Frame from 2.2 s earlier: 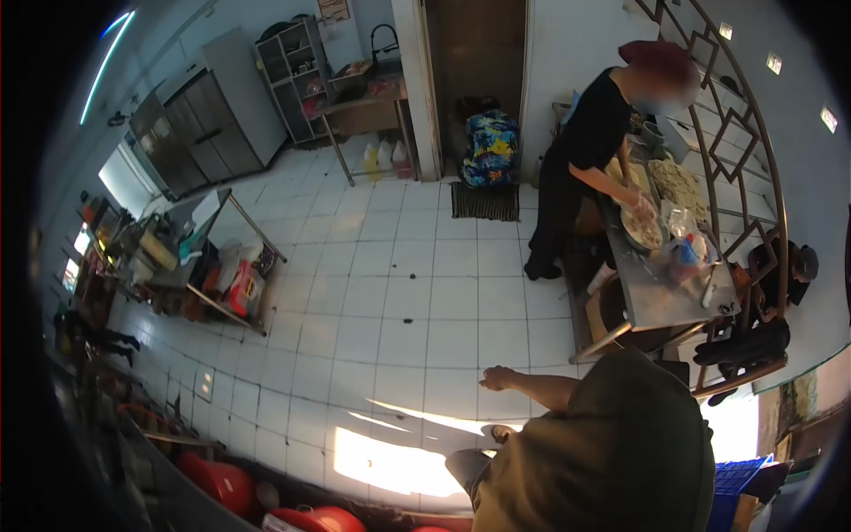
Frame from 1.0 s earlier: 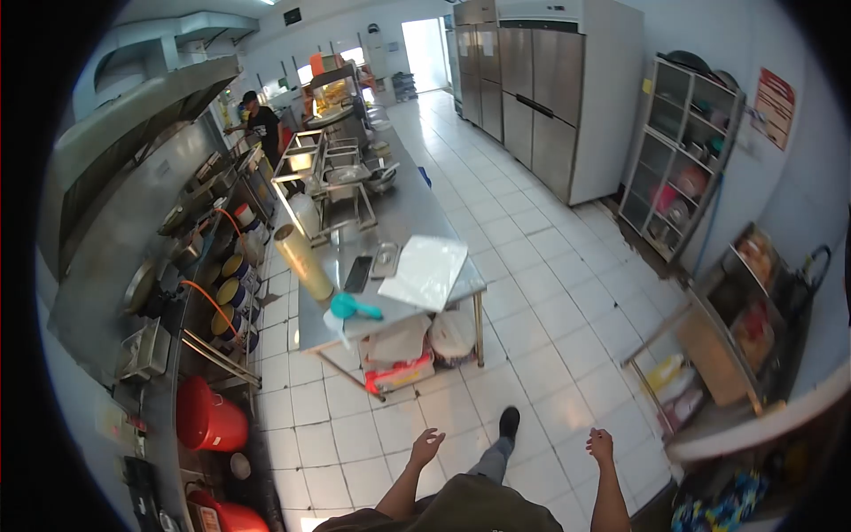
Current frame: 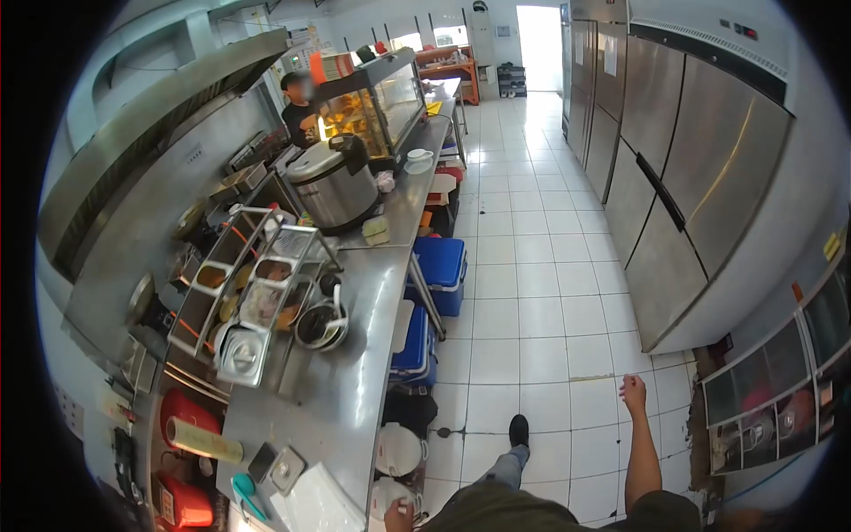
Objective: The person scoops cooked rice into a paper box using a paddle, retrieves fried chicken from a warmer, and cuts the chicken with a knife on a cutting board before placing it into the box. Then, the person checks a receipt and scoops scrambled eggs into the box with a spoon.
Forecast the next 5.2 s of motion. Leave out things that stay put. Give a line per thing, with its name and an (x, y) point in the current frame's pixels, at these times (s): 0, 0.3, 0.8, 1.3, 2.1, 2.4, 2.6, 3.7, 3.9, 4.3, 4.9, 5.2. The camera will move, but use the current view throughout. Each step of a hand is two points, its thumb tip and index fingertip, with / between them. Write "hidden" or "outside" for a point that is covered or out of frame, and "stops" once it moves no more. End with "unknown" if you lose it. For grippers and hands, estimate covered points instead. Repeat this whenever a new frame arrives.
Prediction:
brown paper takeaway box: hidden hidden hidden hidden (433, 215) (428, 222) (428, 223) (432, 125) stops
left hand: (411, 500)/(401, 496) (391, 404)/(378, 402) (455, 276)/(454, 285) (432, 202)/(423, 209) (433, 223)/(423, 220) (432, 227)/(421, 224) (430, 228)/(422, 226) (457, 140)/(455, 141) (426, 110)/(423, 109) (403, 60)/(398, 57) (409, 68)/(403, 68) (412, 71)/(406, 72)
right hand: (623, 382)/(622, 389) (602, 403)/(605, 404) (574, 239)/(577, 240) (521, 185)/(524, 189) (439, 219)/(439, 222) (433, 227)/(432, 229) (431, 227)/(431, 229) (430, 130)/(428, 129) (418, 99)/(416, 100) (400, 58)/(397, 55) stops

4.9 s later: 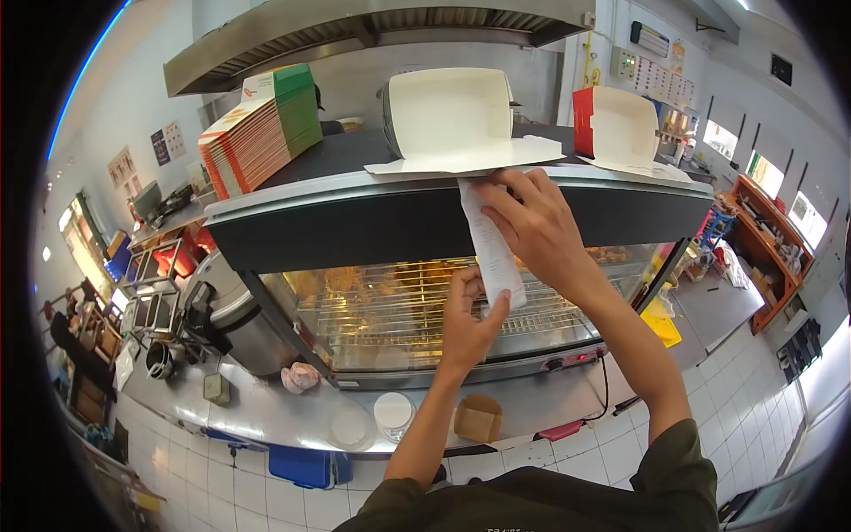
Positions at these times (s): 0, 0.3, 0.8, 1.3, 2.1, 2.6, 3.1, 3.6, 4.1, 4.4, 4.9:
brown paper takeaway box: (477, 419) (477, 419) (477, 419) (477, 419) (478, 421) (416, 476) (220, 510) outside (154, 491) (153, 473) (165, 454)
white paper receipt: (492, 246) (492, 259) (486, 253) (483, 244) (495, 218) (540, 201) hidden hidden hidden hidden hidden
left hand: (507, 294)/(489, 273) (503, 316)/(486, 296) (500, 312)/(488, 294) (495, 298)/(485, 286) (484, 279)/(476, 269) (346, 521)/(325, 489) (220, 516)/(201, 507) outside (144, 482)/(149, 489) (145, 466)/(150, 472) (159, 452)/(157, 451)
right hand: (495, 213)/(484, 186) (502, 211)/(485, 186) (516, 215)/(498, 187) (525, 217)/(504, 183) (488, 405)/(516, 396) (422, 479)/(431, 470) (195, 496)/(198, 491) unknown

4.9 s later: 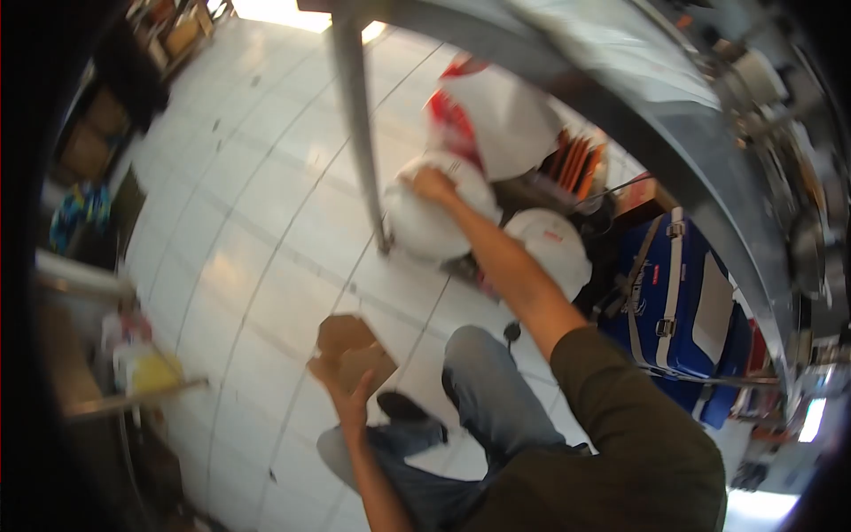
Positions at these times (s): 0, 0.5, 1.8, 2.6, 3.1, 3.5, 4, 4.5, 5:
brown paper takeaway box: (352, 356) (362, 264) outside (130, 480) (173, 351) (361, 299) (420, 275) (379, 295) (411, 239)
white rice cooker lid: (439, 203) (530, 211) (524, 202) stops
white plastic rice paddle: hidden hidden hidden outside hidden (461, 243) (463, 202) (458, 204) (468, 211)
left hand: (366, 374)/(329, 356) (373, 275)/(348, 255) outside unknown
right hand: (395, 179)/(412, 179) (560, 174)/(544, 170) (560, 334)/(551, 336) outside unknown

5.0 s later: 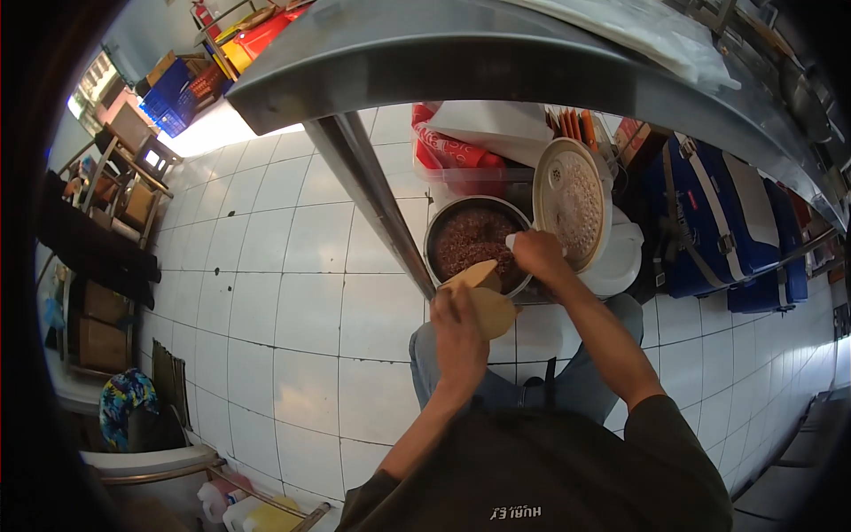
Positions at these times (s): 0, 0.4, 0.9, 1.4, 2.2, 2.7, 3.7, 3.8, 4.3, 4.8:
brown paper takeaway box: (480, 301) (477, 322) (463, 324) (474, 297) (443, 336) (447, 330) (468, 313) (469, 320) (449, 333) (447, 329)
white plastic rice paddle: (512, 242) (507, 247) (507, 253) (526, 253) (498, 251) (499, 252) (467, 299) (471, 295) (487, 262) (491, 251)
left hand: (474, 326)/(457, 282) (481, 346)/(435, 310) (482, 350)/(422, 324) (494, 323)/(437, 293) (467, 356)/(410, 330) (469, 352)/(411, 326) (493, 338)/(434, 300) (493, 341)/(436, 304) (477, 355)/(432, 324) (467, 351)/(415, 323)
right hand: (519, 247)/(522, 245) (509, 253)/(511, 250) (506, 243)/(505, 255) (529, 246)/(529, 259) (509, 249)/(513, 251) (500, 247)/(504, 254) (498, 304)/(504, 302) (499, 319)/(504, 318) (505, 261)/(514, 261) (498, 248)/(504, 249)

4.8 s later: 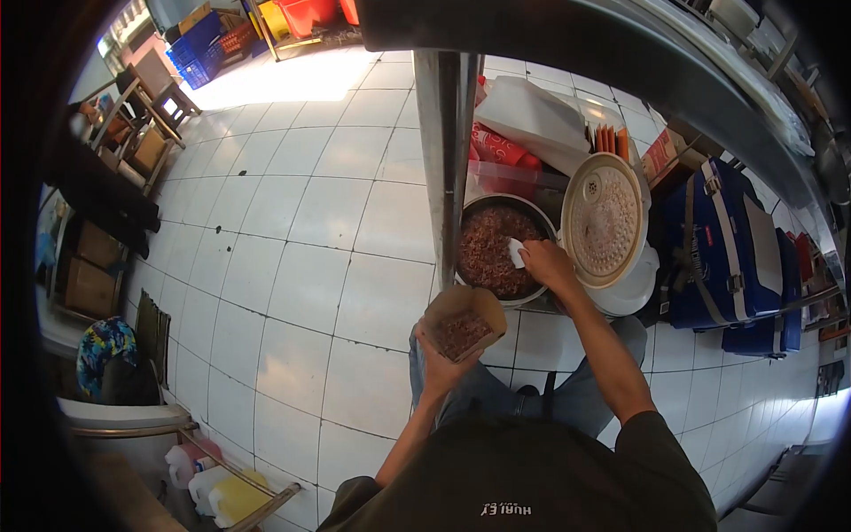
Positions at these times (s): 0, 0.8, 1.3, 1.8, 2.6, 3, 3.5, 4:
brown paper takeaway box: (463, 325) (480, 314) (490, 332) (491, 333) (500, 338) (507, 339) (476, 329) (469, 328)
white plastic rice paddle: (516, 253) (529, 276) (493, 328) (502, 315) (508, 315) (519, 309) (531, 240) (516, 257)
left hand: (481, 350)/(430, 314) (497, 342)/(444, 304) (511, 357)/(460, 311) (515, 357)/(477, 315) (523, 367)/(477, 319) (523, 364)/(475, 314) (493, 355)/(438, 317) (487, 353)/(438, 319)
right hand: (523, 250)/(528, 252) (542, 277)/(542, 283) (524, 332)/(525, 331) (535, 324)/(532, 320) (545, 334)/(540, 326) (554, 328)/(549, 317) (540, 253)/(544, 253) (527, 260)/(531, 265)

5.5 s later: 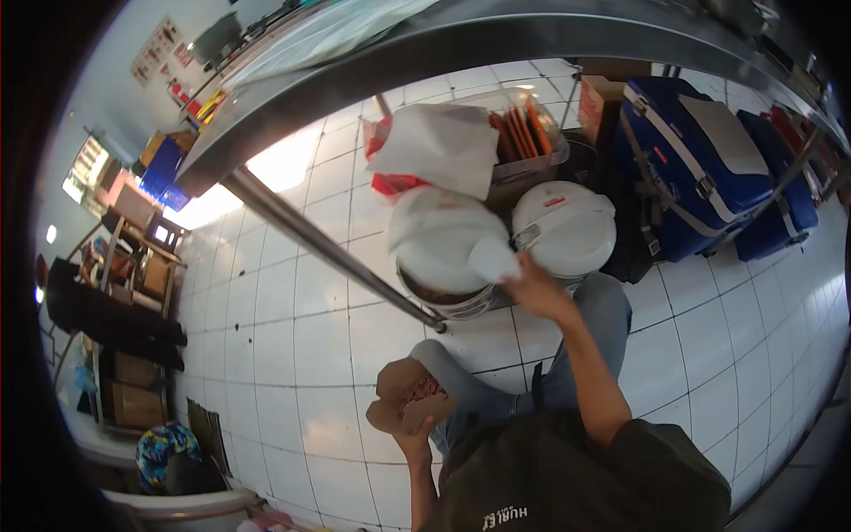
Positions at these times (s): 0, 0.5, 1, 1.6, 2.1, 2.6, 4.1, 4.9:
white rice cooker lid: (445, 237) (463, 250) (526, 234) hidden hidden hidden hidden hidden
right hand: (504, 278)/(513, 258) (449, 288)/(454, 257) (561, 194)/(561, 180) (654, 376)/(651, 381) unknown

